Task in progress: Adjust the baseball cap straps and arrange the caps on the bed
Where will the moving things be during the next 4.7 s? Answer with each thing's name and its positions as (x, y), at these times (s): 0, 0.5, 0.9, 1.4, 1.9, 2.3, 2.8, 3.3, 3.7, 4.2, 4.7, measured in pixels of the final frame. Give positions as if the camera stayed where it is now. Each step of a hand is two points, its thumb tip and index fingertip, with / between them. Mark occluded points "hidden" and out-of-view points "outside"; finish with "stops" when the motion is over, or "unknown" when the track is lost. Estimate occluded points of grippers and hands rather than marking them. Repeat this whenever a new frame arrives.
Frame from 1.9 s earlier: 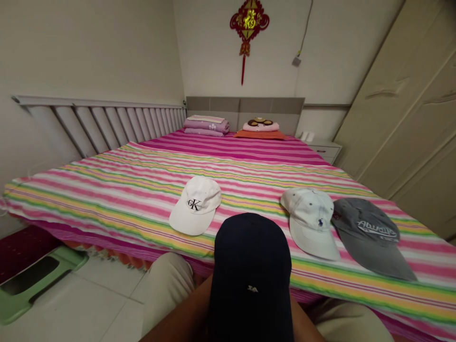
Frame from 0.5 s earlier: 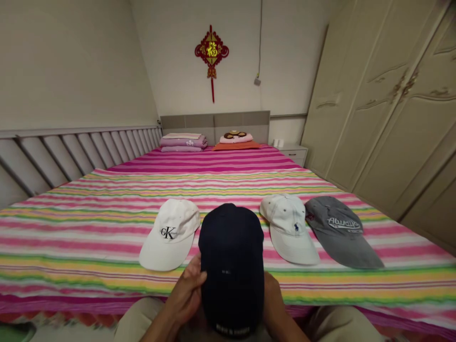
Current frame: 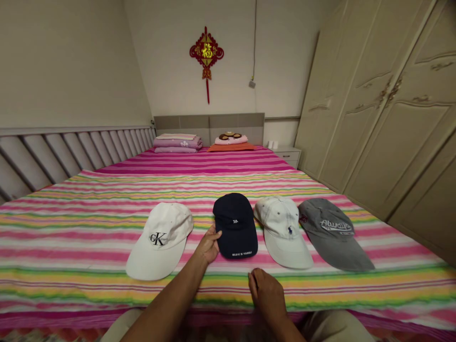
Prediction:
white CK baseball cap: (160, 238) (160, 238) (160, 238) (160, 238) (160, 238) (160, 238) (154, 240) (129, 241) stops
left hand: (224, 232)/(221, 217) (226, 236)/(225, 225) (227, 238)/(225, 227) (225, 242)/(220, 232) (214, 299)/(213, 274) (153, 280)/(153, 281) (142, 271)/(140, 260) (118, 271)/(115, 273) (115, 268)/(108, 275) (144, 285)/(148, 284) (157, 273)/(161, 268)
right hand: (252, 273)/(253, 281) (253, 273)/(254, 281) (253, 274)/(254, 282) (253, 275)/(254, 282) (252, 277)/(254, 283) (251, 277)/(254, 284) (251, 276)/(254, 283) (251, 277)/(254, 283) (251, 277)/(253, 283) (318, 266)/(321, 276) (352, 263)/(359, 270)

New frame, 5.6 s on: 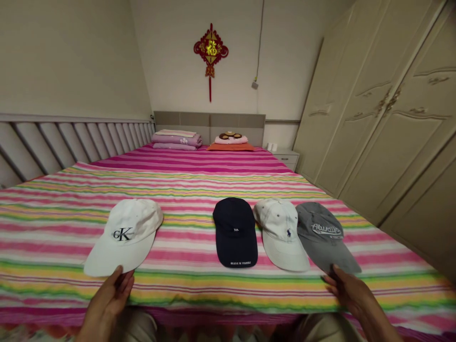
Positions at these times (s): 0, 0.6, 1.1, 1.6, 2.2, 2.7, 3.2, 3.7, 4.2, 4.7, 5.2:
white CK baseball cap: (125, 235) (124, 236) (125, 235) (121, 231) (212, 261) (215, 304) (222, 317) outside outside outside outside
left hand: (125, 270)/(122, 269) (125, 273)/(121, 271) (125, 272)/(122, 272) (125, 267)/(119, 263) (193, 321)/(194, 307) (168, 314)/(192, 282) (167, 291)/(195, 271) (179, 288)/(187, 282) (193, 287)/(189, 289) (217, 301)/(214, 290) (207, 302)/(210, 286)
right hand: (330, 265)/(339, 268) (250, 259)/(249, 265) (252, 260)/(255, 263) (244, 277)/(246, 282) (252, 243)/(232, 238) (258, 259)/(239, 258) (264, 268)/(246, 274) (263, 309)/(257, 300) (266, 287)/(258, 301) (216, 296)/(224, 302) (224, 285)/(231, 304)

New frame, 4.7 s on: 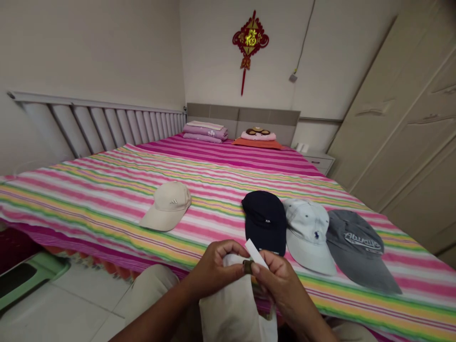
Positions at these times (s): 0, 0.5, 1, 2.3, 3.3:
white CK baseball cap: (235, 304) (237, 310) (238, 317) (235, 321) (233, 322)
left hand: (250, 269)/(246, 261) (243, 266)/(243, 256) (240, 264)/(242, 257) (243, 280)/(245, 264) (236, 276)/(234, 260)
right hand: (252, 263)/(255, 271) (258, 257)/(261, 275) (258, 262)/(263, 280) (247, 267)/(254, 281) (251, 269)/(250, 275)

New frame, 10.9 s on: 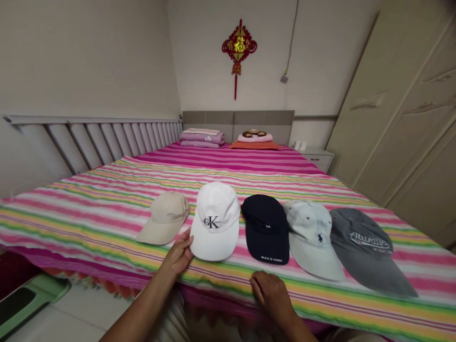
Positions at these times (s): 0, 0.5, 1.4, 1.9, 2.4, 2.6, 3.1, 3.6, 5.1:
beige baseball cap: (165, 217) (165, 217) (165, 217) (166, 216) (236, 284) (248, 295) (255, 298) (254, 322) outside
left hand: (196, 238)/(195, 226) (204, 234)/(202, 225) (151, 248)/(151, 247) (162, 250)/(161, 235) (202, 315)/(212, 303) (206, 289)/(217, 283) (215, 265)/(223, 263) (229, 275)/(233, 270) (249, 285)/(248, 274)
right hand: (256, 278)/(253, 282) (256, 278)/(253, 283) (255, 279)/(252, 282) (252, 279)/(252, 283) (268, 293)/(250, 261) (287, 295)/(265, 269) (299, 305)/(275, 268) (302, 319)/(276, 297) (271, 267)/(264, 281)

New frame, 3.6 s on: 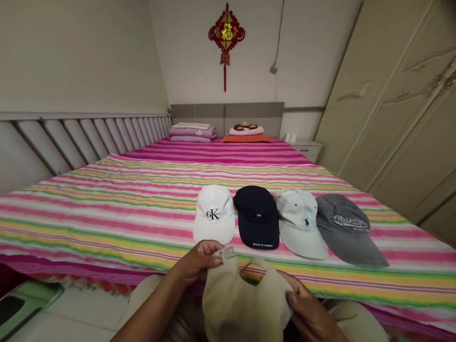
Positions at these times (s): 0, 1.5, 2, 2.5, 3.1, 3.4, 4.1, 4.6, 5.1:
beige baseball cap: (244, 302) (242, 321) (240, 321) (242, 324) (243, 327) stops
left hand: (220, 262)/(225, 257) (239, 269)/(239, 260) (233, 263)/(235, 257) (235, 267)/(236, 257) (241, 277)/(241, 261) (242, 279)/(241, 264) (237, 277)/(236, 265) (243, 284)/(242, 270) (228, 269)/(245, 270)
right hand: (288, 294)/(266, 278) (259, 251)/(254, 265) (255, 268)/(262, 280) (252, 267)/(258, 280) (249, 269)/(255, 279) (251, 267)/(256, 274) (251, 272)/(256, 283) (249, 271)/(257, 282) (247, 274)/(257, 285)

